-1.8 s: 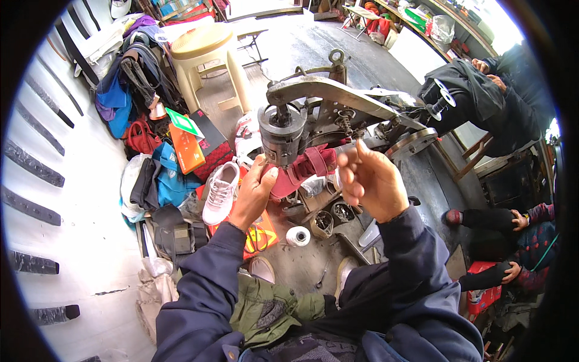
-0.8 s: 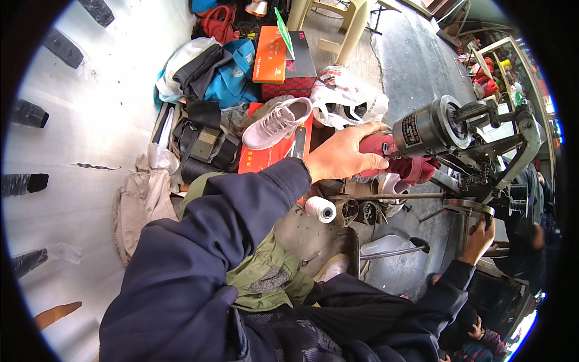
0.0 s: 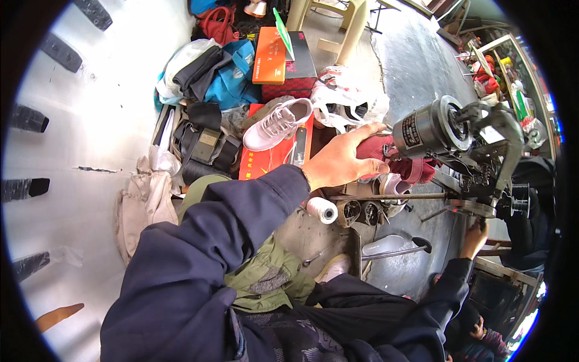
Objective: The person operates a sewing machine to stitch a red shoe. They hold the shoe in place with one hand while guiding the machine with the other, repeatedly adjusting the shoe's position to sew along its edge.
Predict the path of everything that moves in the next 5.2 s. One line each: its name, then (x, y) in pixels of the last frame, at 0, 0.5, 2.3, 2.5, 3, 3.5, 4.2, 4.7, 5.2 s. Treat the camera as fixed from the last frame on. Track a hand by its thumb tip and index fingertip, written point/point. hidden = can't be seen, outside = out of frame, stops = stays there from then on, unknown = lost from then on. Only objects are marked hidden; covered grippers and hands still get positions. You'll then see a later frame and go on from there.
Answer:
red strap shoe: (396, 159) (391, 164) (377, 157) (376, 156) (379, 156) stops
sewing machine crank wheel: (471, 208) (468, 207) (464, 205) stops
left hand: (389, 172)/(382, 131) (380, 123)/(385, 129) (356, 133)/(371, 135) (356, 130)/(368, 138) (357, 131)/(367, 134) (357, 132)/(365, 130) (358, 132)/(365, 128) (353, 132)/(354, 130) (357, 136)/(359, 131)
right hand: (479, 218)/(477, 218) (440, 208)/(437, 212) (477, 217)/(482, 211) (434, 212)/(434, 208) (442, 214)/(444, 210) (463, 217)/(466, 213) (436, 211)/(436, 209) (458, 216)/(460, 212) (482, 217)/(485, 213)

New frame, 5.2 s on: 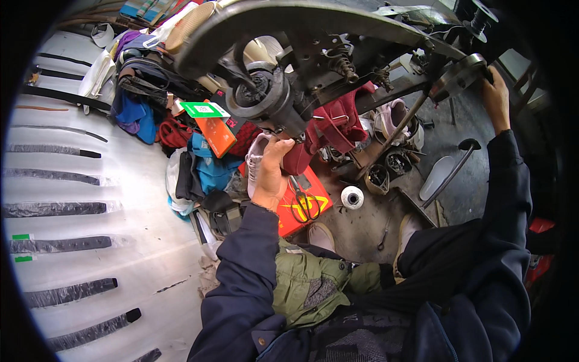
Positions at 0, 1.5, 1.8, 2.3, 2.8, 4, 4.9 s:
left hand: (288, 140)/(290, 133) (301, 133)/(301, 108) (303, 138)/(304, 110) (305, 137)/(304, 111) (308, 140)/(302, 112) (319, 165)/(305, 139) (322, 155)/(292, 126)
right hand: (483, 72)/(482, 65) (458, 99)/(460, 101) (478, 68)/(477, 71) (453, 94)/(456, 98) (446, 105)/(450, 109) (435, 109)/(438, 110) (435, 110)/(437, 111)

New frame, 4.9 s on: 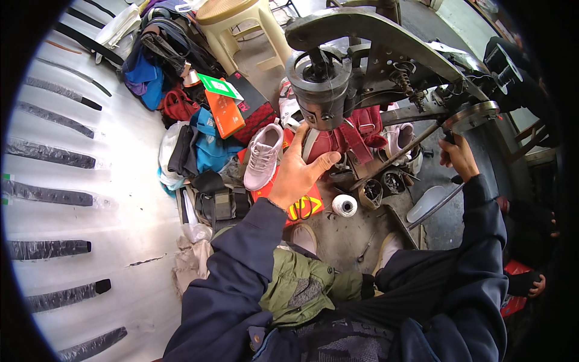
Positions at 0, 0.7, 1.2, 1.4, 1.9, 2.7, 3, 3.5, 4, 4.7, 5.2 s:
left hand: (339, 156)/(310, 123) (326, 143)/(322, 123) (322, 142)/(324, 123) (322, 141)/(324, 123) (322, 140)/(325, 121) (326, 141)/(303, 110) (314, 134)/(314, 123) (316, 128)/(324, 118) (313, 127)/(322, 117) stops
right hand: (442, 141)/(443, 142) (491, 123)/(490, 120) (471, 126)/(467, 121) (493, 118)/(491, 114) (448, 138)/(448, 136) (444, 141)/(447, 145) (445, 139)/(445, 138) (470, 133)/(469, 130) (491, 118)/(489, 116) (483, 123)/(482, 120) (494, 117)/(491, 115)

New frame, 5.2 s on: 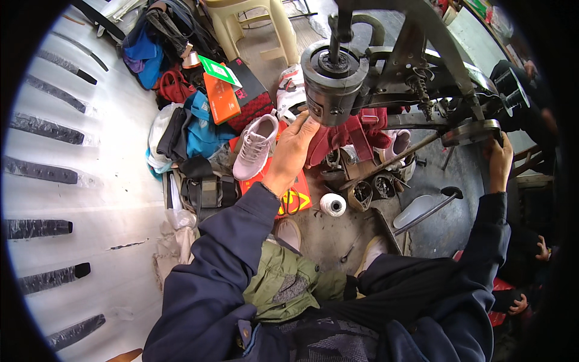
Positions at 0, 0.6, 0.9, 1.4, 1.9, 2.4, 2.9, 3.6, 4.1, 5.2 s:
left hand: (315, 119)/(327, 112) (315, 116)/(325, 111) (297, 114)/(318, 118) (308, 112)/(322, 110) (311, 117)/(320, 110) (311, 114)/(323, 108) (313, 111)/(325, 104) (308, 116)/(305, 91) (309, 124)/(312, 115) (310, 114)/(319, 114)
right hand: (492, 135)/(490, 134) (489, 132)/(487, 130) (472, 145)/(472, 140) (440, 152)/(442, 155) (490, 136)/(488, 132) (456, 144)/(453, 144) (445, 154)/(445, 150) (448, 153)/(448, 151) (437, 152)/(438, 150) (491, 135)/(488, 133)

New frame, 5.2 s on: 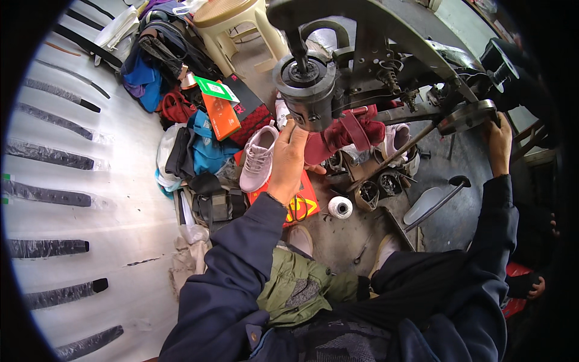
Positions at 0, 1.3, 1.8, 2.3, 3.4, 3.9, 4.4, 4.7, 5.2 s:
pale pink sneaker: (259, 159) hidden hidden hidden (264, 154) (237, 177) (200, 190) (202, 196) (197, 198)
silver coins: hidden (545, 121) (537, 141) (527, 163) (364, 238) (354, 238) stops
left hand: (302, 122)/(313, 120) (284, 125)/(297, 128) (276, 128)/(291, 127) (282, 126)/(297, 127) (269, 161)/(263, 140) (232, 177)/(229, 165) (194, 193)/(187, 189) (196, 186)/(190, 180) (291, 179)/(279, 177)
right hand: (489, 117)/(486, 115) (528, 149)/(519, 133) (539, 160)/(537, 144) (540, 166)/(532, 137) (368, 218)/(363, 227) (358, 222)/(353, 223) (354, 222)/(349, 225) stops

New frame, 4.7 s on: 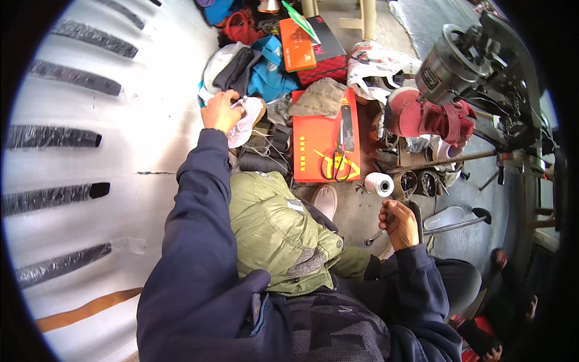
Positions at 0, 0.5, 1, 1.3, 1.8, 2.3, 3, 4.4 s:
grey-brown rag: (319, 98) (319, 98) (325, 93) (320, 90) (295, 50) stops
scissors and flat blade: (340, 148) (340, 148) (340, 148) (340, 148) (340, 148) (340, 148) (337, 108) (336, 191)
left hand: (243, 108)/(238, 100) (342, 137)/(330, 130) (323, 111)/(320, 94) (322, 100)/(314, 95) (292, 44)/(280, 45) (341, 124)/(327, 119) (342, 118)/(328, 109) (331, 166)/(332, 174)
right hand: (393, 203)/(386, 204) (395, 205)/(387, 206) (395, 206)/(388, 207) (391, 202)/(385, 205) (397, 208)/(390, 211) (386, 201)/(378, 204) (391, 209)/(383, 212) (412, 195)/(389, 192)

